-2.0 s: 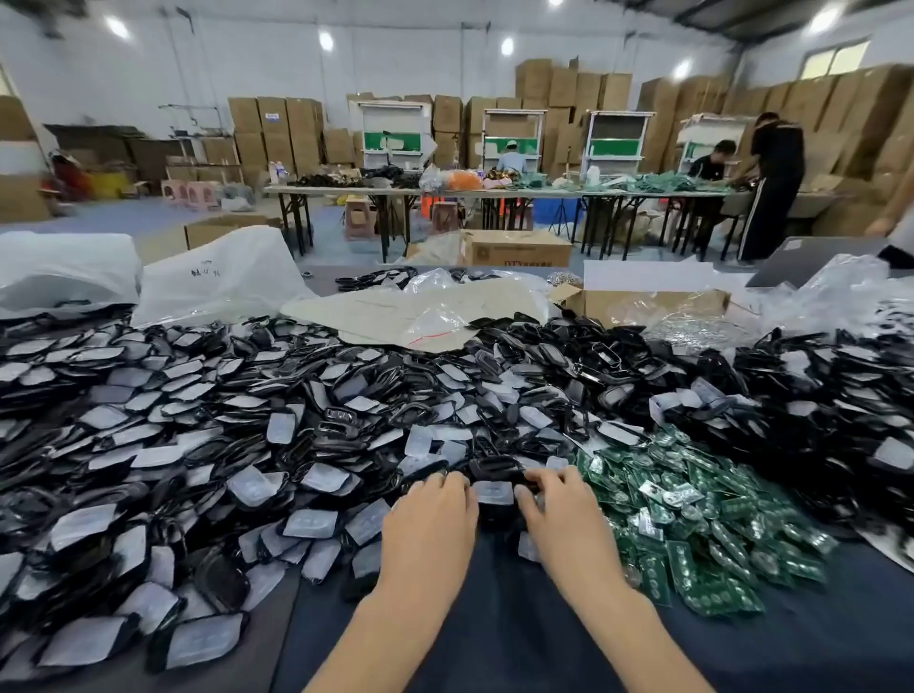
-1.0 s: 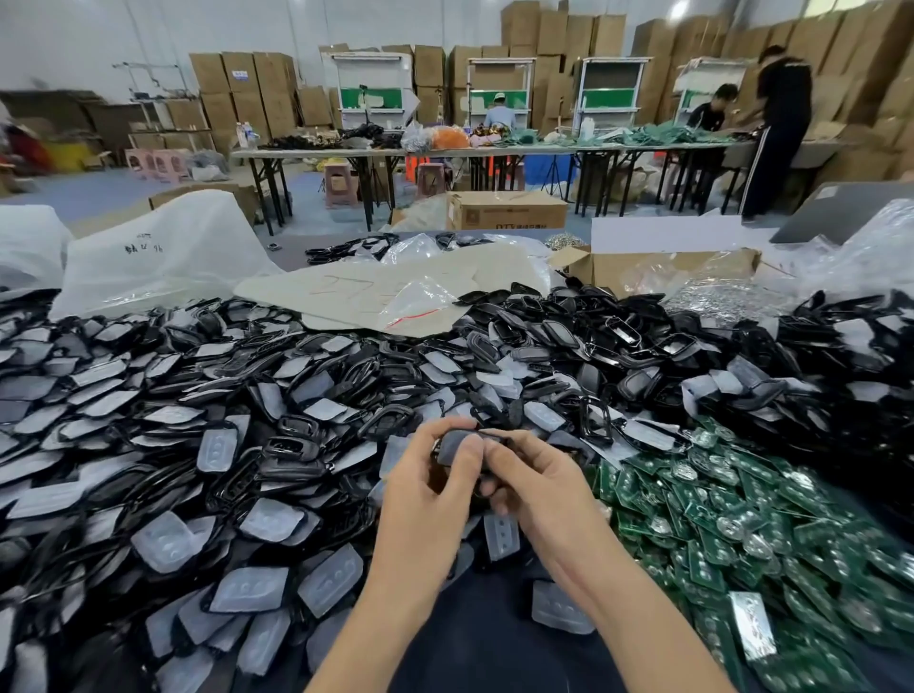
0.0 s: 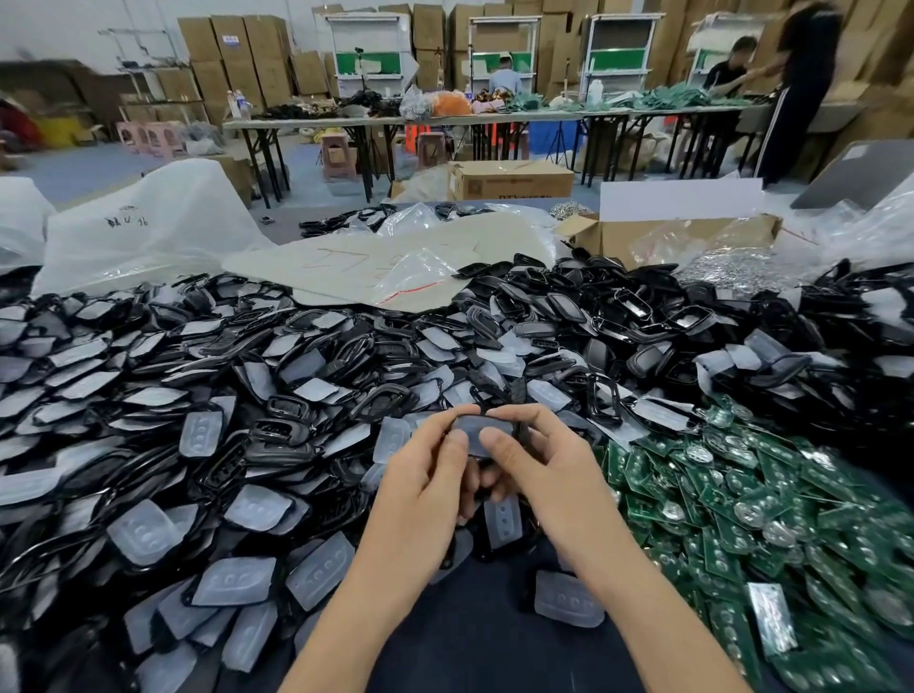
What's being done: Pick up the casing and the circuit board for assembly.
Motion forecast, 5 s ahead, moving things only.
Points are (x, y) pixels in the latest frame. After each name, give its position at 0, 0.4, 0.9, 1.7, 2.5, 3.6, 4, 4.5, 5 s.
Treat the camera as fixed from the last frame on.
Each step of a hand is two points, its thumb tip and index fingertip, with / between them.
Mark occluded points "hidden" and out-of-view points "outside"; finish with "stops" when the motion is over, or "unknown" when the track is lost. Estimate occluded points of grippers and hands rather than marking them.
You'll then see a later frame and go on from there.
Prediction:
black key fob casing half with gray button pad: (481, 434) (483, 445) (482, 448) (471, 446) (464, 449) outside stops
left hand: (459, 432)/(494, 417) (453, 443)/(482, 408) (449, 456)/(483, 415) (449, 434)/(479, 426) (442, 425)/(471, 425) (427, 624)/(440, 615) (562, 504)/(566, 498) (608, 376)/(588, 382) (648, 376)/(647, 349)
right hand: (481, 432)/(482, 420) (474, 451)/(473, 425) (471, 450)/(472, 429) (474, 439)/(464, 426) (471, 440)/(462, 432) (682, 487)/(650, 480) (748, 499)/(734, 482) (752, 429)/(739, 409) (796, 400)/(787, 379)

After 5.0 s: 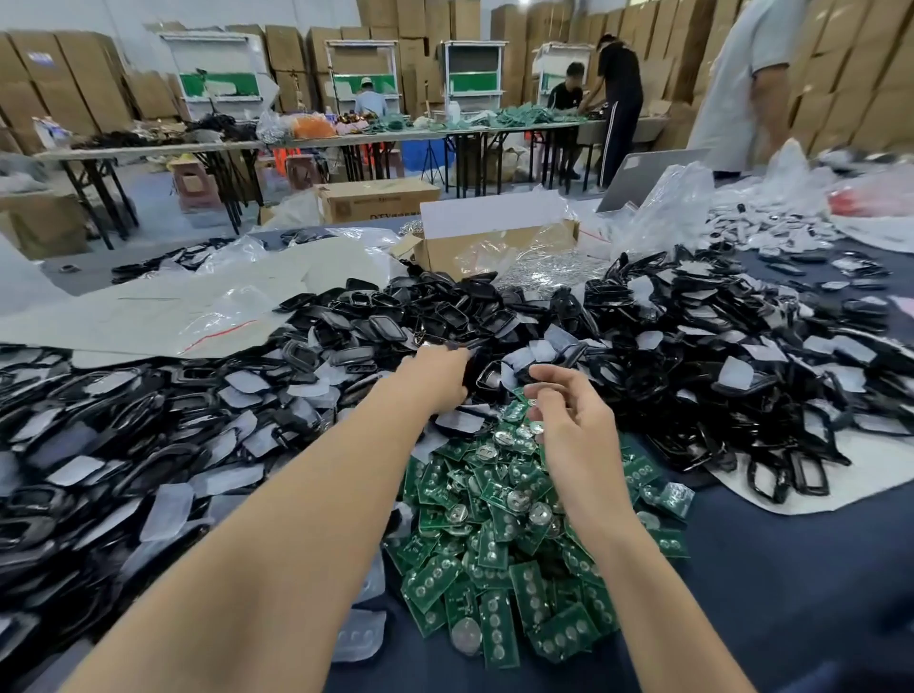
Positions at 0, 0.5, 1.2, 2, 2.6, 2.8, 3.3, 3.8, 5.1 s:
plain black key fob casing half: hidden (444, 340) (566, 409) (542, 424) (297, 431) (295, 437) (287, 449) (303, 450) (251, 443)
small green circuit board: hidden hidden hidden (469, 459) (236, 431) (236, 435) (227, 454) (225, 439) (244, 451)
left hand: (460, 383)/(461, 357) (424, 334)/(433, 328) (494, 463)/(498, 428) (481, 469)/(475, 439) (229, 411)/(246, 415) (230, 438)/(234, 411) (236, 455)/(228, 437) (218, 447)/(216, 419) (224, 450)/(216, 436)
right hand: (543, 390)/(529, 373) (531, 364)/(523, 346) (562, 386)/(550, 385) (540, 395)/(528, 382) (249, 423)/(244, 425) (249, 423)/(252, 456) (242, 441)/(254, 478) (287, 429)/(273, 455) (269, 452)/(250, 423)

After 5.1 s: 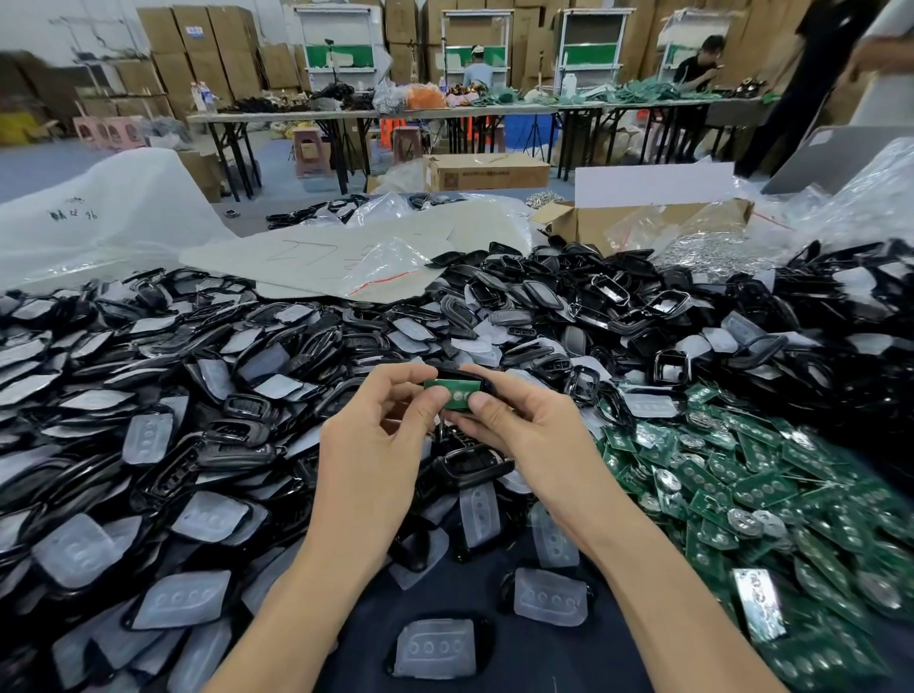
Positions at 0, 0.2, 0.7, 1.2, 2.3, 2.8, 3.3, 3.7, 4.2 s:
black key fob casing half with gray button pad: (438, 647) (438, 647) (438, 647) (438, 647) (438, 647) (450, 643) (449, 432) (449, 412) (464, 416)
plain black key fob casing half: (460, 386) (459, 387) (449, 392) (452, 393) (524, 421) (538, 423) (532, 423) (536, 421) (520, 437)
small green circuit board: (453, 393) (452, 395) (443, 394) (449, 394) (526, 416) (540, 418) (532, 417) (531, 421) (517, 438)
left hand: (436, 388)/(437, 372) (433, 386)/(432, 371) (430, 384)/(416, 373) (437, 385)/(449, 379) (467, 628)/(467, 590) (480, 653)/(462, 626) (462, 416)/(453, 414) (457, 407)/(447, 388) (470, 418)/(463, 393)
right hand: (469, 398)/(458, 366) (467, 400)/(454, 369) (460, 396)/(446, 373) (461, 395)/(449, 383) (516, 416)/(516, 405) (528, 418)/(531, 411) (513, 423)/(510, 414) (515, 420)/(518, 410) (507, 430)/(492, 427)

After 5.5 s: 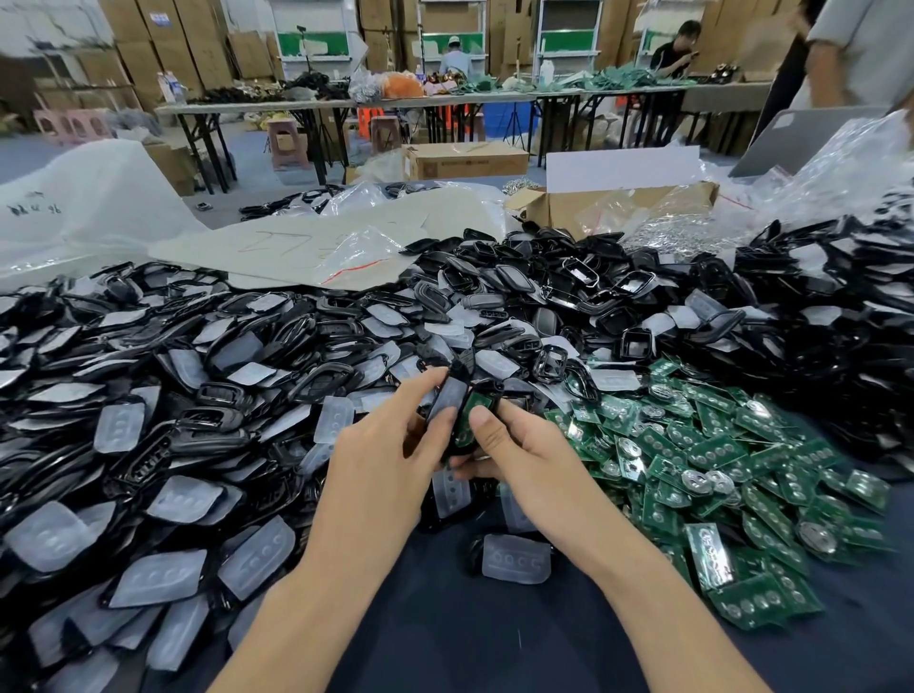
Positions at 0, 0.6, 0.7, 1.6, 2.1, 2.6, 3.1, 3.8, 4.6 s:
black key fob casing half with gray button pad: (450, 396) (464, 396) (468, 396) (487, 392) (483, 408) (482, 401) (475, 404) (472, 407) (468, 411)
plain black key fob casing half: (476, 419) (480, 411) (482, 407) (493, 390) (488, 404) (483, 397) (477, 401) (475, 402) (471, 406)
left hand: (456, 414)/(450, 372) (452, 418)/(461, 361) (454, 422)/(470, 362) (476, 428)/(480, 390) (474, 434)/(477, 393) (468, 414)/(476, 386) (455, 415)/(471, 386) (454, 412)/(468, 379) (458, 412)/(478, 381)
right hand: (472, 407)/(447, 423) (468, 403)/(449, 413) (468, 402)/(450, 407) (478, 395)/(462, 379) (495, 382)/(472, 372) (494, 390)/(474, 379) (493, 389)/(472, 382) (493, 392)/(472, 387) (480, 407)/(470, 393)

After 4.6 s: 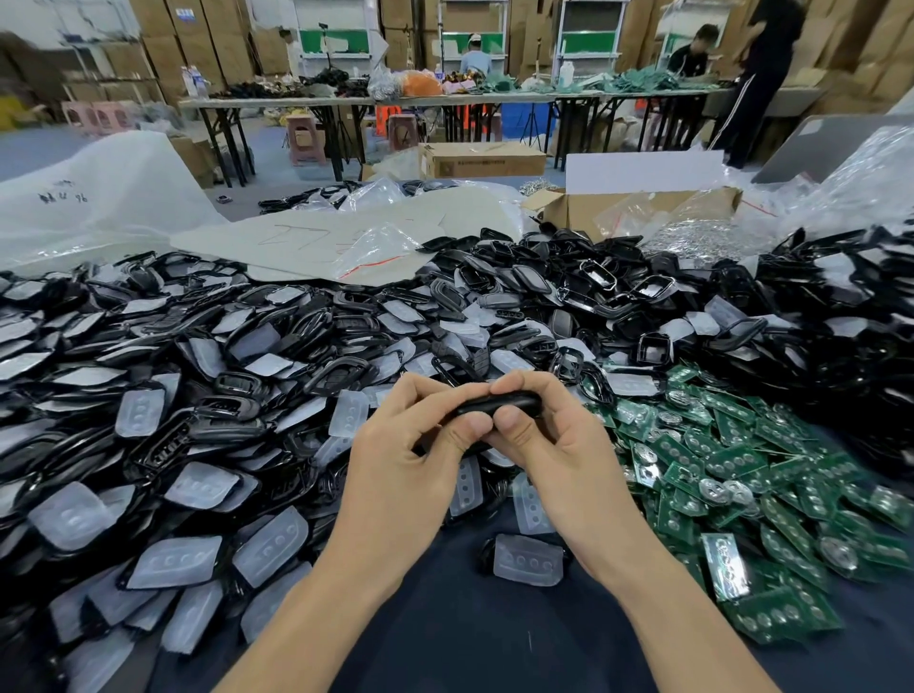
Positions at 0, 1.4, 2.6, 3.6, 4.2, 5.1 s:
black key fob casing half with gray button pad: (486, 410) (476, 399) (483, 404) (458, 415) (472, 400) outside
plain black key fob casing half: (488, 406) (479, 395) (486, 401) (458, 412) (471, 397) outside
left hand: (475, 411)/(497, 380) (472, 403)/(485, 369) (456, 415)/(480, 378) (452, 381)/(469, 399) (469, 399)/(488, 373) outside
right hand: (498, 407)/(489, 393) (512, 391)/(483, 367) (501, 394)/(485, 399) (484, 403)/(487, 385) (504, 398)/(515, 393) outside

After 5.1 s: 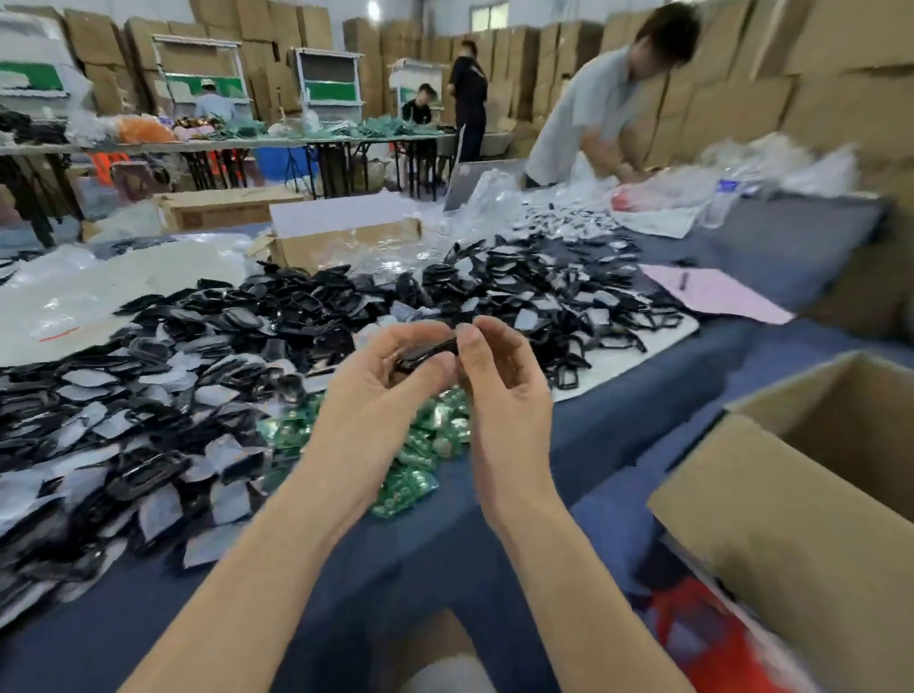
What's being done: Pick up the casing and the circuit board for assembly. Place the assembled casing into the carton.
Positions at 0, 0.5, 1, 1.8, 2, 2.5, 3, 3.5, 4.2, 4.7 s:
black key fob casing half with gray button pad: hidden hidden hidden hidden hidden hidden outside outside (72, 439) (67, 445)
left hand: (457, 358)/(450, 332) (906, 367)/(866, 327) (316, 371)/(335, 344) (152, 478)/(146, 474) (145, 476)/(144, 469) outside outside outside (64, 433)/(84, 413) (53, 441)/(92, 417)
right hand: (466, 330)/(468, 321) (894, 369)/(852, 356) (317, 377)/(308, 365) (193, 393)/(160, 382) (200, 387)/(164, 376) (132, 429)/(94, 420) (140, 424)/(103, 417) (124, 420)/(95, 408) (104, 423)/(83, 415) (89, 427)/(81, 424)

